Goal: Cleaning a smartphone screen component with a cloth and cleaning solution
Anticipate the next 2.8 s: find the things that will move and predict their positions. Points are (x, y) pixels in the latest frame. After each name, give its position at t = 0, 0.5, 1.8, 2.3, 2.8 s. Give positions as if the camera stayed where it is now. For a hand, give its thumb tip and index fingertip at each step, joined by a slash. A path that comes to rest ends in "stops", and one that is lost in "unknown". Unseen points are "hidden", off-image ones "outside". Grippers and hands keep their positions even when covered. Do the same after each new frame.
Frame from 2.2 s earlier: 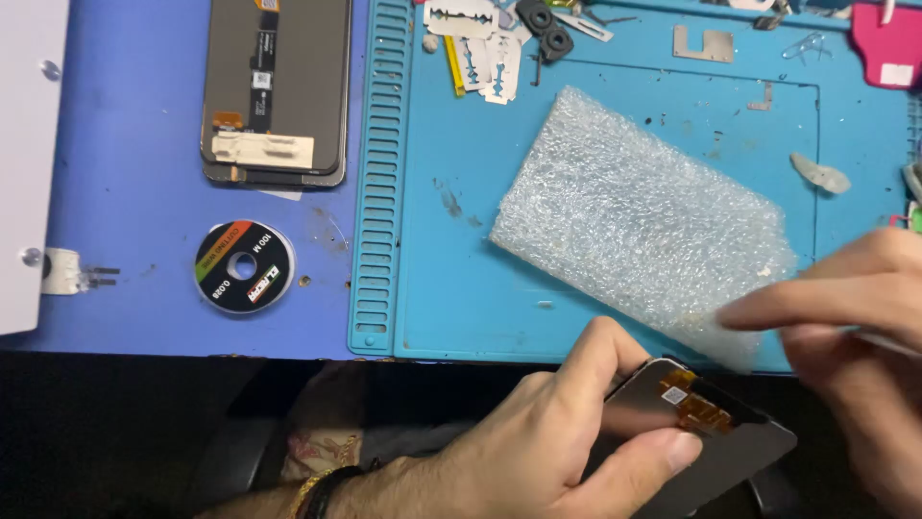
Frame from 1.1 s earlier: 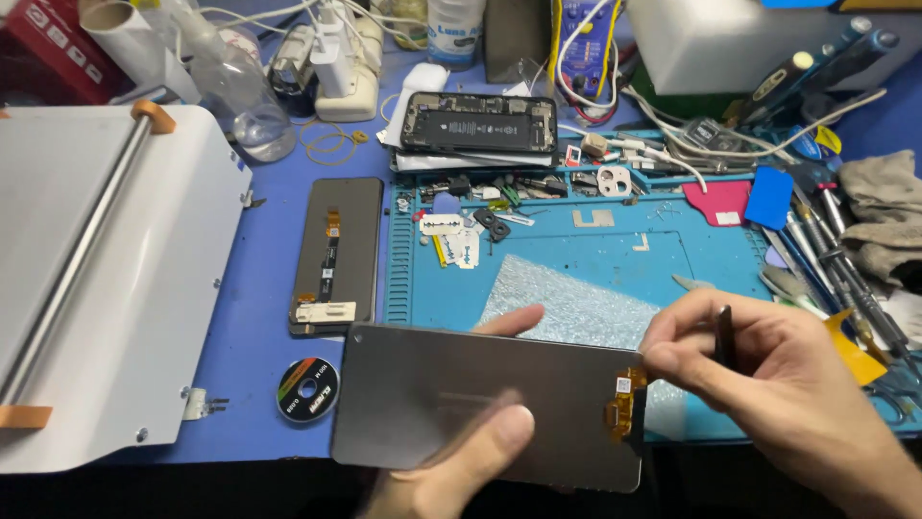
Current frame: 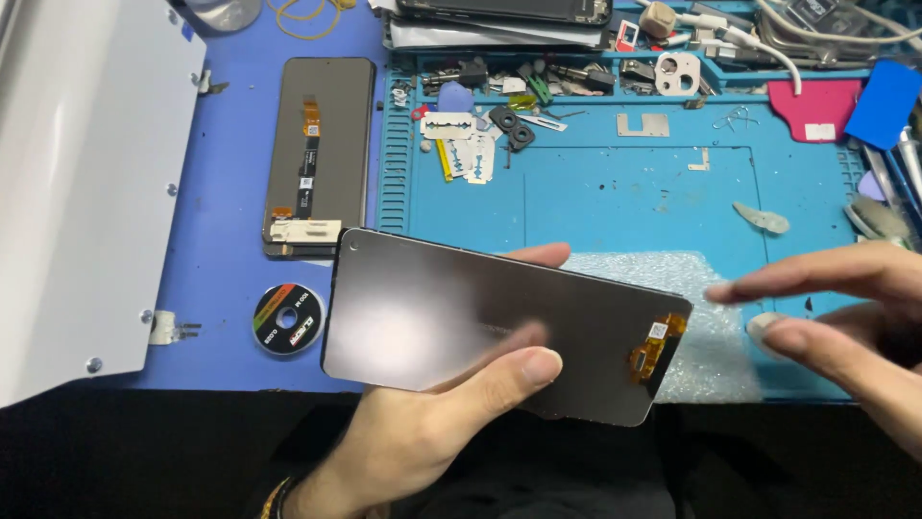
silver-backed phone display panel: (504, 327) (500, 294) (658, 357) (665, 308) (663, 281)
black tweezers: (752, 338) (834, 351) (804, 329) (743, 515) outside
left hand: (547, 356)/(552, 268) (536, 294)/(502, 229) (707, 427)/(655, 431) (712, 487)/(645, 197) outside/(623, 251)
right hand: (757, 322)/(729, 297) (684, 362)/(674, 353) (725, 355)/(729, 344) (690, 414)/(655, 365) (813, 303)/(806, 268)

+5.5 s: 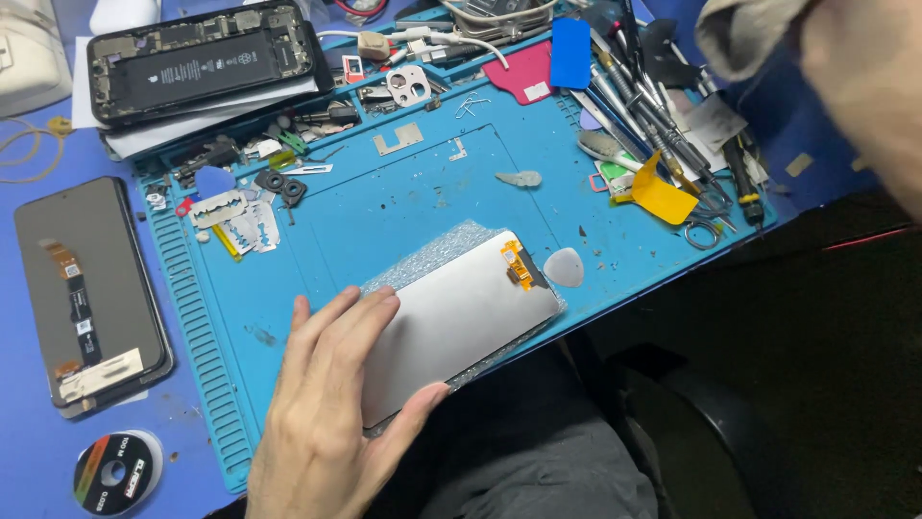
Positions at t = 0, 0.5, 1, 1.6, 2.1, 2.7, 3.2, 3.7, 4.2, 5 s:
gray cleaning cloth: hidden hidden (450, 463) (376, 468) (380, 485) (519, 508) (504, 512) (607, 478) (659, 425) (837, 289)
gray guitar-style pry pick: (563, 267) (563, 267) (563, 267) (560, 266) (461, 282) (280, 312) (251, 356) stops
left hand: (438, 387)/(388, 304) (444, 430)/(392, 357) (485, 470)/(489, 402) (435, 447)/(457, 391) (446, 461)/(474, 405) outside outside/(509, 514) (535, 492)/(529, 488) (658, 452)/(651, 463) (497, 395)/(439, 278)

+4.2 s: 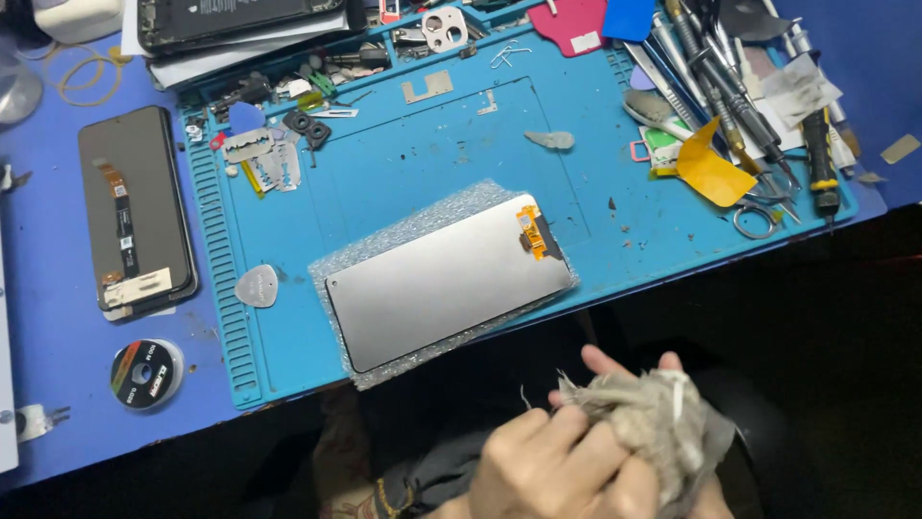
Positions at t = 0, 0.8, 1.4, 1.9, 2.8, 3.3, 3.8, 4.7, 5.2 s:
gray cleaning cloth: (655, 425) outside (584, 198) (787, 263) outside outside (874, 145) hidden hidden
curved yellow plastic card: (713, 166) (713, 166) (713, 166) (713, 166) (713, 166) (713, 166) (777, 136) outside outside
left hand: (638, 452)/(631, 462) (482, 366)/(438, 239) (460, 355)/(432, 267) (464, 356)/(435, 269) (459, 358)/(435, 277) (458, 358)/(431, 279) (463, 364)/(435, 280) unknown
right hand: (673, 369)/(615, 335) (889, 244)/(845, 254) (661, 220)/(560, 162) (806, 295)/(705, 236) outside/(835, 316) (845, 185)/(905, 157) (797, 141)/(846, 102) unknown

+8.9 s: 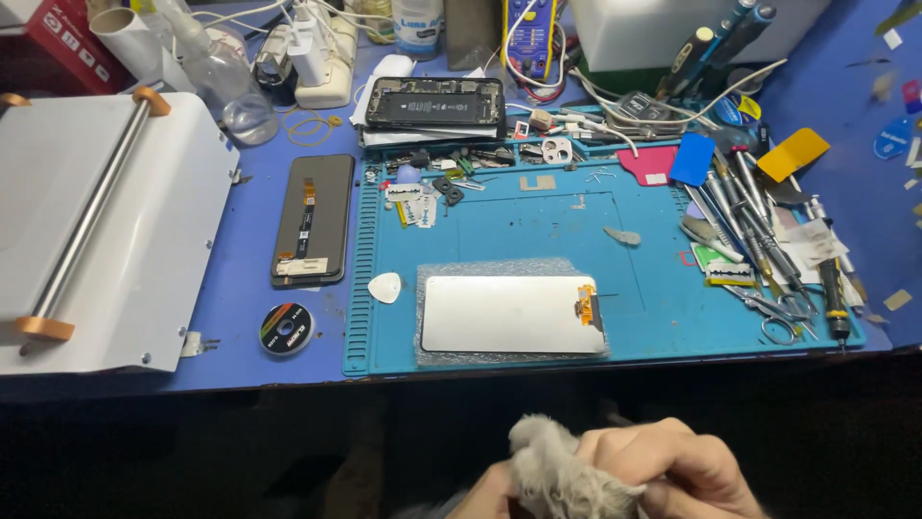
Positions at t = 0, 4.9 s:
gray cleaning cloth: (562, 473) (522, 410)
left hand: (578, 516)/(585, 466) (488, 449)/(482, 409)
right hand: (651, 490)/(612, 499) (660, 452)/(663, 421)

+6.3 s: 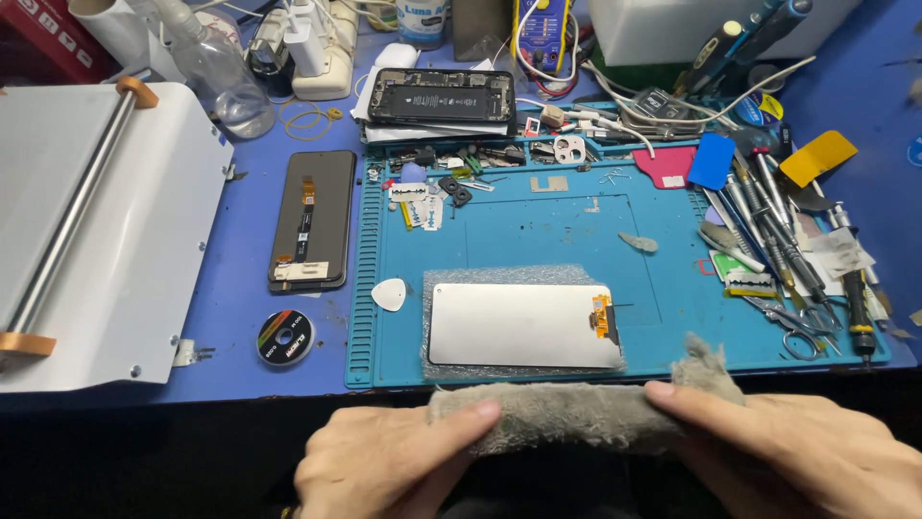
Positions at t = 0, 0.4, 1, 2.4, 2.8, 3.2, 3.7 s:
gray cleaning cloth: (576, 414) (577, 430) (552, 469) (254, 471) (138, 496) outside outside
clear spray bottle: (226, 84) (226, 84) (226, 84) hidden (167, 422) outside outside
left hand: (467, 434)/(483, 411) (462, 390)/(485, 382) (551, 494)/(550, 415) (196, 451)/(252, 419) (38, 514)/(110, 433) outside outside/(96, 464)
right hand: (703, 462)/(653, 389) (662, 480)/(671, 457) (631, 457)/(641, 447) unknown

